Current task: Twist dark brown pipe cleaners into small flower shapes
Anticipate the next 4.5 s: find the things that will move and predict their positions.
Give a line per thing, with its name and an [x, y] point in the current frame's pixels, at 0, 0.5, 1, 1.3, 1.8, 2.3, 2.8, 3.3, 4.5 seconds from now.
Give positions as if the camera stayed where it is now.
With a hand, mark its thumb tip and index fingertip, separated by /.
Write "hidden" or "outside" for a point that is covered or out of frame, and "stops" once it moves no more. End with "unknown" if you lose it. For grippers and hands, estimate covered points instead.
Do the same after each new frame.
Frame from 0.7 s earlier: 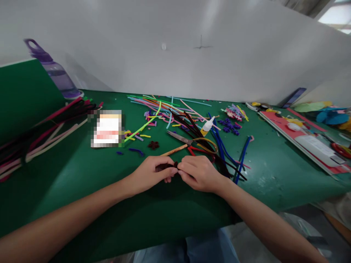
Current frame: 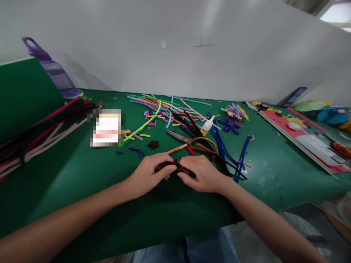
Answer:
left hand: [176, 167]/[173, 173] [177, 170]/[174, 174] [176, 172]/[176, 172] [176, 173]/[175, 173] [177, 172]/[173, 175] [178, 176]/[174, 179] [179, 177]/[175, 179] [177, 174]/[174, 176] [174, 168]/[173, 171]
right hand: [179, 173]/[183, 175] [181, 172]/[185, 179] [181, 163]/[184, 175] [180, 171]/[176, 171] [181, 171]/[185, 177] [182, 170]/[182, 174] [182, 176]/[180, 178] [179, 165]/[182, 174] [179, 170]/[180, 173]

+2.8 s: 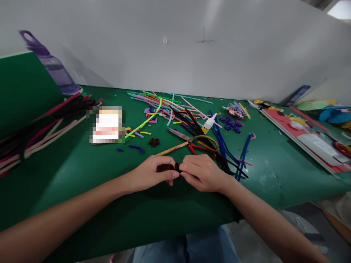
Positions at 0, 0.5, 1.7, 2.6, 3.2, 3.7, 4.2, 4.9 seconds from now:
left hand: [180, 174]/[176, 177] [178, 172]/[175, 174] [175, 166]/[174, 169] [177, 175]/[173, 177] [178, 172]/[174, 176] [178, 173]/[172, 178] [178, 173]/[174, 177] [176, 167]/[171, 176]
right hand: [183, 174]/[181, 176] [180, 163]/[183, 172] [180, 168]/[181, 171] [180, 169]/[180, 171] [180, 168]/[185, 176] [182, 173]/[178, 171] [181, 170]/[187, 178] [181, 167]/[183, 174]

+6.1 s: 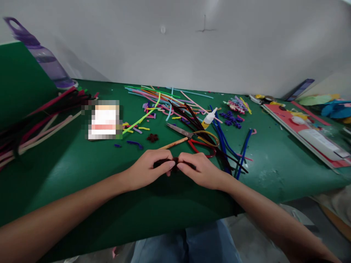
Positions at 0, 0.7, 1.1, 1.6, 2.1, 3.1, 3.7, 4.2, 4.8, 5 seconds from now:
left hand: [175, 163]/[170, 172] [179, 170]/[172, 176] [179, 173]/[171, 177] [178, 171]/[171, 177] [178, 167]/[172, 175] [178, 170]/[173, 176] [175, 165]/[172, 171] [176, 166]/[172, 172] [175, 168]/[171, 173] [175, 170]/[169, 174]
right hand: [179, 165]/[183, 171] [178, 169]/[182, 175] [177, 168]/[187, 175] [179, 174]/[178, 171] [180, 171]/[184, 176] [179, 163]/[185, 171] [178, 168]/[181, 171] [181, 164]/[186, 173] [178, 162]/[183, 172] [178, 164]/[181, 169]

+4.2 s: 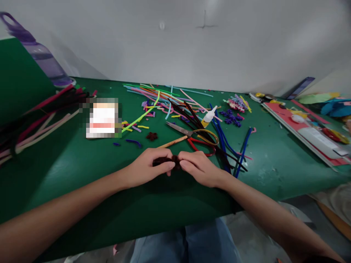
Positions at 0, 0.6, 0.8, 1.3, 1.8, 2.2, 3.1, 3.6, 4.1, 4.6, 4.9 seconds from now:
right hand: [180, 163]/[185, 171] [178, 161]/[182, 170] [177, 163]/[180, 167] [177, 165]/[182, 168] [177, 167]/[181, 170] [181, 158]/[184, 170] [178, 167]/[179, 171] [175, 169]/[177, 170] [176, 169]/[180, 173] [179, 158]/[184, 168] [177, 161]/[184, 170]

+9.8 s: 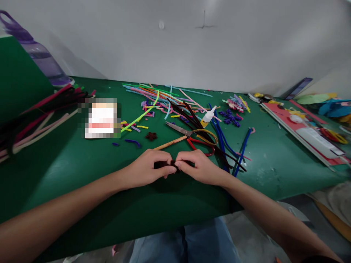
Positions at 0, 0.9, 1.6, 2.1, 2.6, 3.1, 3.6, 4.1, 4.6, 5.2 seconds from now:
left hand: [176, 168]/[167, 175] [176, 168]/[168, 175] [176, 164]/[169, 174] [176, 165]/[169, 175] [177, 168]/[168, 176] [177, 167]/[169, 176] [177, 168]/[174, 176] [176, 165]/[172, 173] [174, 159]/[171, 171] [174, 160]/[170, 169]

